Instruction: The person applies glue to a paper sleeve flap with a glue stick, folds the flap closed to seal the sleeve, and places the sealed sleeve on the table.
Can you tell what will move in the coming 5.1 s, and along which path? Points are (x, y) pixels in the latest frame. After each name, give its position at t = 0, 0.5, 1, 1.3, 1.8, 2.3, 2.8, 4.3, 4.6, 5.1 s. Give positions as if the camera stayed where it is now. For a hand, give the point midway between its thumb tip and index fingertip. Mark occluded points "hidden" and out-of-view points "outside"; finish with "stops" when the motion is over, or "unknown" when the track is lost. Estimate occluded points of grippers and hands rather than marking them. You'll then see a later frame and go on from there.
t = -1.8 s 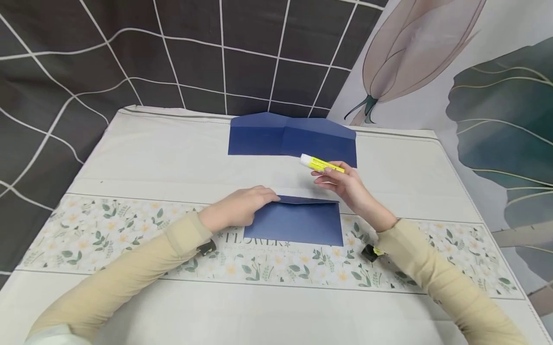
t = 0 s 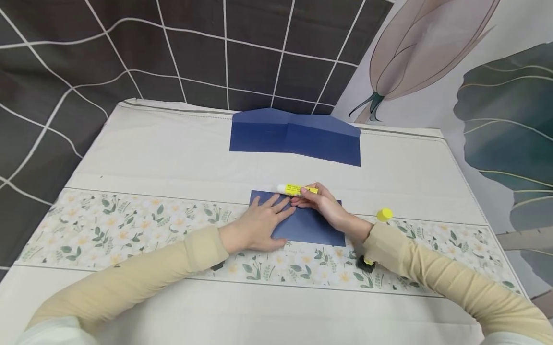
yellow glue stick: (297, 191) (317, 192) (334, 192) (324, 191) (305, 193) (325, 191) (337, 188) (364, 170) (375, 173) (380, 177)
blue paper envelope: (298, 218) (297, 218) (297, 218) (298, 218) (298, 218) (296, 217) (296, 219) (244, 197) (214, 190) (187, 189)
left hand: (295, 226) (278, 220) (265, 217) (276, 219) (298, 226) (270, 217) (266, 207) (208, 177) (176, 173) (148, 173)
right hand: (305, 190) (325, 192) (342, 191) (327, 192) (309, 193) (335, 190) (349, 187) (375, 170) (385, 174) (390, 179)

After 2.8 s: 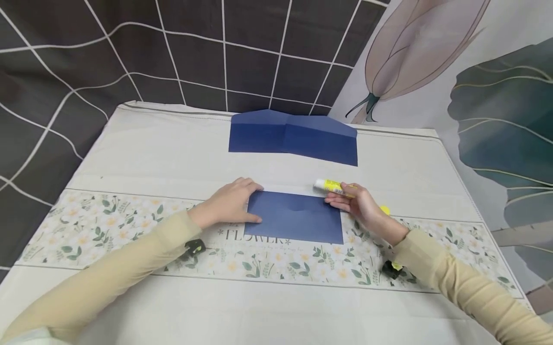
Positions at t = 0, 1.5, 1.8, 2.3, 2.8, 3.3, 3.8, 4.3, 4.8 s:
yellow glue stick: (334, 187) (360, 168) (371, 171) (375, 175) (375, 181) (372, 182) (372, 181) (365, 179) (365, 181)
blue paper envelope: (294, 217) (243, 195) (214, 189) (186, 189) (175, 189) stops
left hand: (265, 206) (207, 177) (176, 173) (148, 173) (133, 174) (208, 127) (284, 116) (299, 118) (301, 118)
right hand: (346, 186) (371, 168) (381, 171) (385, 176) (386, 182) (382, 183) (381, 182) (373, 181) (376, 183)

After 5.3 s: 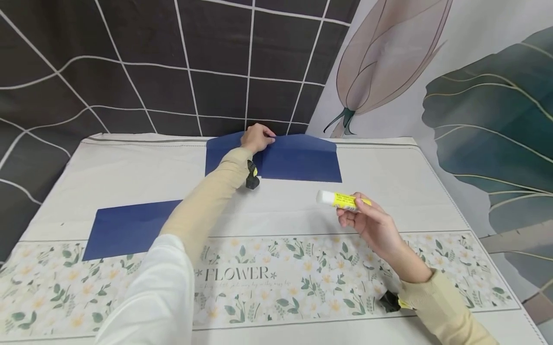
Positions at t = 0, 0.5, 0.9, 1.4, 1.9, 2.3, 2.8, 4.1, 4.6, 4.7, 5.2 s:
yellow glue stick: (345, 201) (344, 199) (344, 201) (340, 210) (339, 213) (332, 217) (327, 217) (327, 229) (320, 227) (318, 226) (302, 235)
blue paper envelope: (302, 159) (297, 155) (292, 171) (280, 214) (274, 248) (275, 251) stops
left hand: (278, 137) (271, 133) (261, 144) (249, 182) (245, 211) (242, 219) (240, 218) (256, 307) (257, 302) stops
right hand: (356, 204) (354, 202) (354, 203) (350, 212) (349, 214) (343, 217) (335, 217) (328, 232) (320, 231) (317, 232) (302, 238)

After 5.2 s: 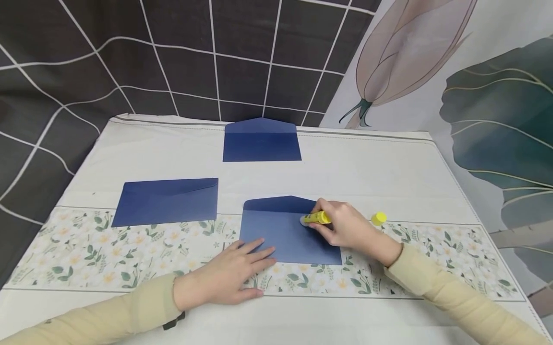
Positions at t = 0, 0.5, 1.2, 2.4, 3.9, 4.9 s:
yellow glue stick: (316, 218) (333, 216) (286, 212) (245, 207) stops
right hand: (317, 221) (332, 220) (284, 217) (244, 214) stops

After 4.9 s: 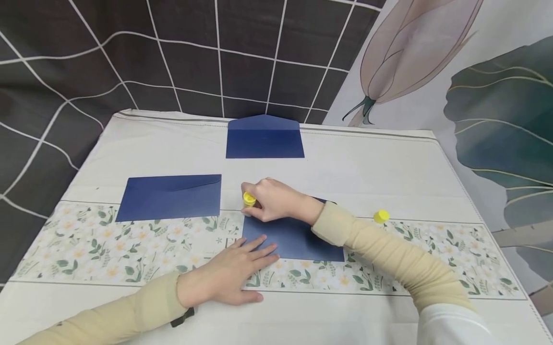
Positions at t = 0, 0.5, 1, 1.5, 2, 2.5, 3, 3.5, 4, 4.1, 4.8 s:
yellow glue stick: (249, 201) (302, 211) (341, 207) (298, 203) (249, 198) (280, 213) (299, 213) (301, 212) (346, 214) (348, 214) (297, 213)
right hand: (249, 207) (301, 216) (339, 212) (295, 209) (249, 205) (278, 218) (296, 220) (300, 216) (345, 218) (346, 219) (294, 219)

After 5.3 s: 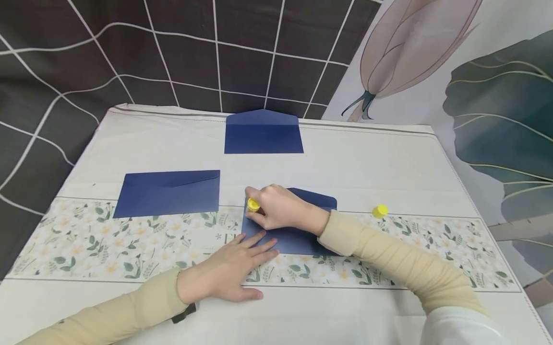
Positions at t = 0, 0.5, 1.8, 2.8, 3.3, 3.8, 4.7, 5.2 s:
yellow glue stick: (252, 206) (246, 204) (269, 199) (269, 203) (294, 205) (322, 209) (338, 210) (302, 210)
right hand: (250, 211) (243, 208) (267, 204) (267, 206) (292, 208) (322, 211) (336, 214) (300, 215)

